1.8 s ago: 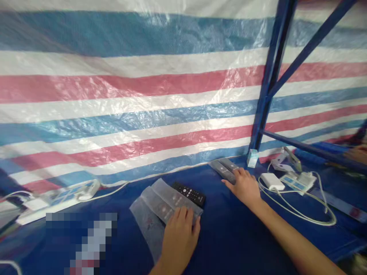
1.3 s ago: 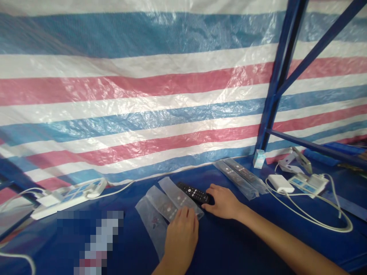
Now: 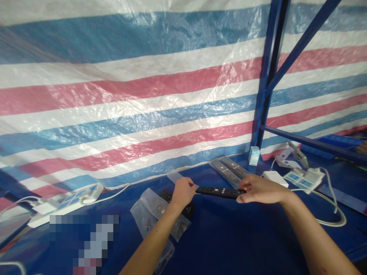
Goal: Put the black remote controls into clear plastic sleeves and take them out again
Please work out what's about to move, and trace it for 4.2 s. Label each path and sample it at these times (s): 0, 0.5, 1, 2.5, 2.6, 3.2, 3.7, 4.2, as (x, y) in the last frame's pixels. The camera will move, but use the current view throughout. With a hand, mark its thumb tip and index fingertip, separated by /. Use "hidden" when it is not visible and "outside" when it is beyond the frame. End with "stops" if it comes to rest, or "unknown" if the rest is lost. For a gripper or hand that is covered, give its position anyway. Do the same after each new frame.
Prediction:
black remote control: (221, 192) (214, 193) (202, 194) (204, 183) (211, 178) (215, 177) stops
black remote control: (177, 203) (177, 203) (177, 203) (177, 203) (177, 203) (172, 207) (181, 200) (200, 189)
clear plastic sleeve: (181, 181) (180, 181) (177, 182) (201, 182) (209, 178) (215, 178) stops
clear plastic sleeve: (162, 210) (162, 210) (162, 210) (162, 210) (162, 210) (157, 212) (156, 209) (163, 188)
left hand: (194, 185)/(196, 187) (194, 189)/(197, 193) (194, 190)/(197, 194) (179, 233)/(179, 232) (181, 234)/(177, 229) (168, 233)/(172, 237) (168, 229)/(173, 231) (180, 192)/(181, 197)
right hand: (239, 199)/(248, 201) (227, 200)/(235, 202) (212, 204)/(218, 202) (210, 190)/(217, 190) (216, 185)/(223, 186) (186, 215)/(193, 209) (198, 207)/(203, 203) (218, 197)/(227, 198)

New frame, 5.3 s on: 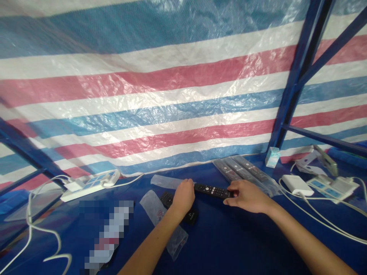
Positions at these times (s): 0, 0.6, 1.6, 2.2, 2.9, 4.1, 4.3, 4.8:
black remote control: (214, 192) (213, 190) (199, 192) (199, 191) (219, 176) stops
black remote control: (179, 209) (179, 209) (179, 209) (179, 209) (176, 209) (205, 196) (205, 198) (197, 200)
clear plastic sleeve: (171, 183) (169, 186) (194, 191) (195, 190) (219, 177) stops
clear plastic sleeve: (161, 221) (161, 221) (161, 221) (161, 221) (152, 220) (159, 188) (160, 188) (154, 189)
left hand: (191, 184)/(193, 188) (190, 184)/(193, 188) (219, 200)/(222, 203) (186, 232)/(185, 224) (170, 249)/(171, 246) (180, 195)/(183, 200) (181, 194)/(184, 201) (181, 196)/(186, 200)
right hand: (225, 200)/(231, 200) (223, 198)/(229, 198) (224, 197)/(219, 197) (207, 199)/(212, 197) (185, 225)/(195, 211) (218, 206)/(223, 204) (218, 207)/(223, 205) (208, 210)/(213, 207)

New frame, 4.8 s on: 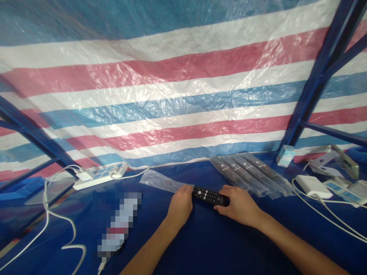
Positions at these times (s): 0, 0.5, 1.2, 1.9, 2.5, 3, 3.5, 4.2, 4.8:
black remote control: (207, 196) (202, 195) (194, 193) (194, 194) (216, 176) (217, 174) (218, 174) (218, 174) (197, 191)
clear plastic sleeve: (164, 183) (171, 182) (182, 184) (192, 192) (215, 175) (216, 174) (217, 174) (217, 173) (196, 191)
left hand: (188, 191)/(193, 194) (190, 196)/(197, 197) (198, 197)/(203, 202) (198, 226)/(197, 232) (199, 224)/(198, 231) (197, 224)/(198, 232) (198, 226)/(198, 233) (198, 226)/(199, 234) (194, 221)/(196, 228)
right hand: (216, 206)/(221, 204) (211, 205)/(216, 203) (212, 203)/(219, 202) (206, 199)/(209, 192) (221, 184)/(228, 186) (222, 180)/(232, 181) (226, 180)/(230, 182) (223, 183)/(229, 183) (203, 205)/(209, 199)

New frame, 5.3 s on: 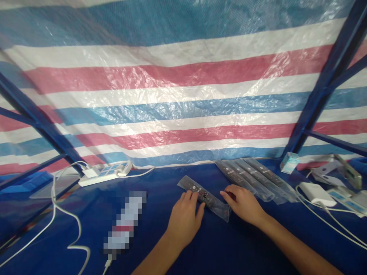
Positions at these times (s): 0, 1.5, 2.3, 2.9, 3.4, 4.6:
black remote control: (204, 196) (201, 193) (203, 189) (213, 188) (205, 193) (194, 199)
clear plastic sleeve: (204, 196) (202, 194) (197, 181) (166, 146) (188, 209) (181, 208)
left hand: (202, 203)/(200, 198) (179, 178)/(183, 180) (181, 148)/(181, 152) (140, 119)/(140, 127) (170, 180)/(172, 183) (169, 176)/(168, 175)
right hand: (222, 190)/(227, 199) (222, 192)/(228, 203) (215, 210)/(219, 198) (221, 200)/(227, 202) (210, 205)/(218, 206) (241, 187)/(242, 191)

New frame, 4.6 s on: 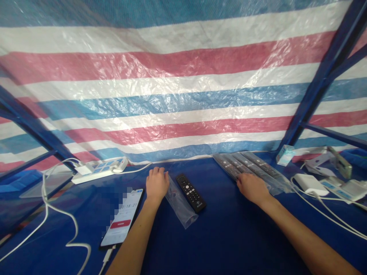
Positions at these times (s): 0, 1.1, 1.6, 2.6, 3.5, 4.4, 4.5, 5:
black remote control: (243, 169) (243, 169) (243, 169) (243, 169) (243, 169) (240, 168) (238, 167) (217, 177)
black remote control: (231, 169) (210, 180) (210, 177) (213, 177) (210, 183) (202, 186) stops
clear plastic sleeve: (244, 170) (244, 170) (244, 170) (244, 170) (244, 170) (240, 168) (239, 167) (218, 176)
clear plastic sleeve: (231, 170) (213, 182) (212, 178) (216, 164) (191, 195) stops
left hand: (166, 172)/(165, 171) (192, 166)/(193, 169) (188, 154)/(190, 154) (201, 129)/(200, 135) (171, 166)/(173, 170) (172, 166)/(173, 166) (172, 166)/(174, 165) (198, 166)/(198, 166)
right hand: (238, 180)/(239, 184) (226, 180)/(230, 188) (227, 179)/(231, 187) (217, 193)/(221, 191) (218, 194)/(223, 193) (240, 173)/(247, 173) (238, 174)/(245, 175) (224, 191)/(229, 184)

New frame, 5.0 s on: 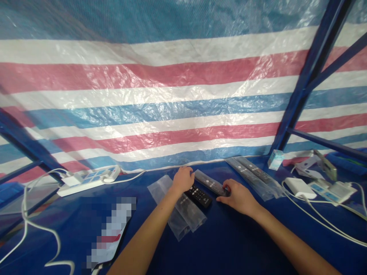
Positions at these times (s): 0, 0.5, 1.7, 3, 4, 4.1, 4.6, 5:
black remote control: (211, 183) (213, 187) (215, 176) (207, 185) stops
clear plastic sleeve: (211, 183) (215, 188) (216, 173) (194, 191) (201, 194) stops
black remote in clear sleeve: (248, 177) (248, 177) (248, 177) (243, 170) (232, 189) (231, 189) (231, 187) (227, 176)
left hand: (193, 173)/(193, 173) (195, 169)/(194, 168) (201, 143)/(200, 148) (170, 173)/(170, 170) (207, 170)/(208, 171) (204, 170)/(207, 172) (207, 167)/(209, 168) (207, 152)/(210, 154)
right hand: (219, 198)/(223, 190) (223, 182)/(225, 183) (226, 203)/(227, 190) (246, 179)/(249, 177) (230, 180)/(238, 190) (231, 180)/(238, 188) (232, 179)/(237, 187) (238, 173)/(242, 182)

